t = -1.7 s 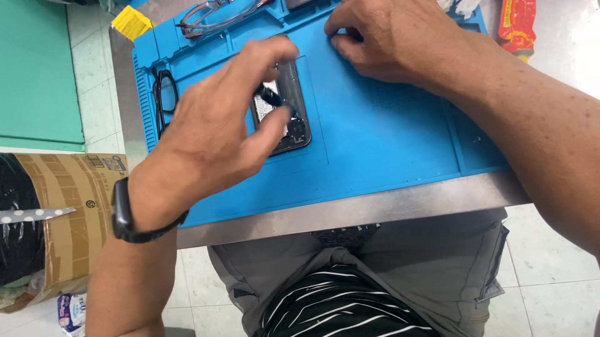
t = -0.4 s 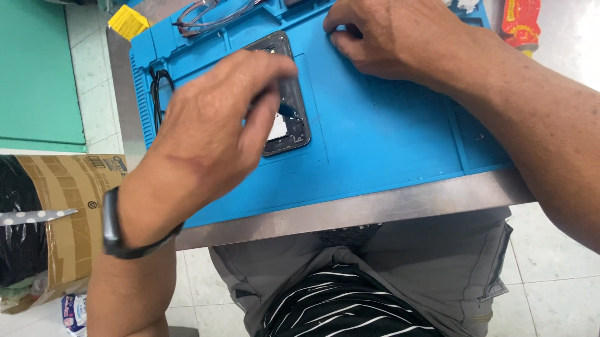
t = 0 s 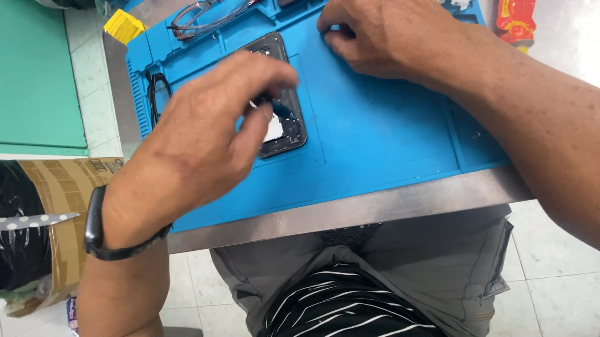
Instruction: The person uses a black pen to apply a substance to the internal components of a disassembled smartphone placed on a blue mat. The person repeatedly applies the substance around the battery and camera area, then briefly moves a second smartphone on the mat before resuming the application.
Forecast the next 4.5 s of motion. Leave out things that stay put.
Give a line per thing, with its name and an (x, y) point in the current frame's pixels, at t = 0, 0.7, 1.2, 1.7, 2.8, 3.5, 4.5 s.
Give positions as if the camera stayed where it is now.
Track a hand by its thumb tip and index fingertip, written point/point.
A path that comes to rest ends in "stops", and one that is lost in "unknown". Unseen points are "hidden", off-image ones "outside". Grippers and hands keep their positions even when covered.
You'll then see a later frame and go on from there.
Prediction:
black and blue pen-like tool: (270, 103) (280, 112) (258, 104) (259, 102) (252, 111) (263, 100) (255, 89)
left hand: (263, 104)/(290, 81) (261, 128)/(306, 96) (279, 95)/(276, 79) (283, 85)/(277, 74) (282, 102)/(258, 111) (270, 86)/(264, 80) (292, 92)/(242, 84)
right hand: (330, 35)/(327, 29) (332, 34)/(328, 31) (331, 33)/(328, 28) (332, 34)/(329, 28) (331, 35)/(329, 30) (332, 34)/(329, 29) (345, 25)/(330, 20)

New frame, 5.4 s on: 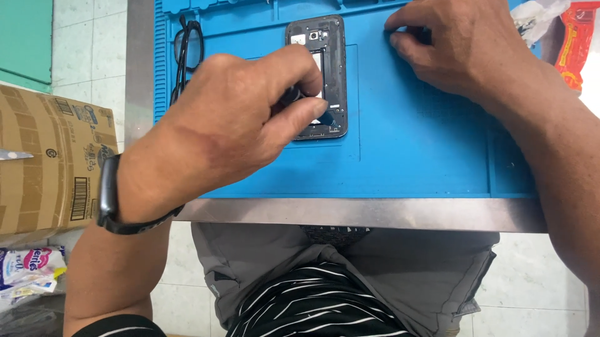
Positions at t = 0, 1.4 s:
black and blue pen-like tool: (300, 101) (332, 115)
left hand: (315, 107)/(305, 96) (316, 124)/(331, 115)

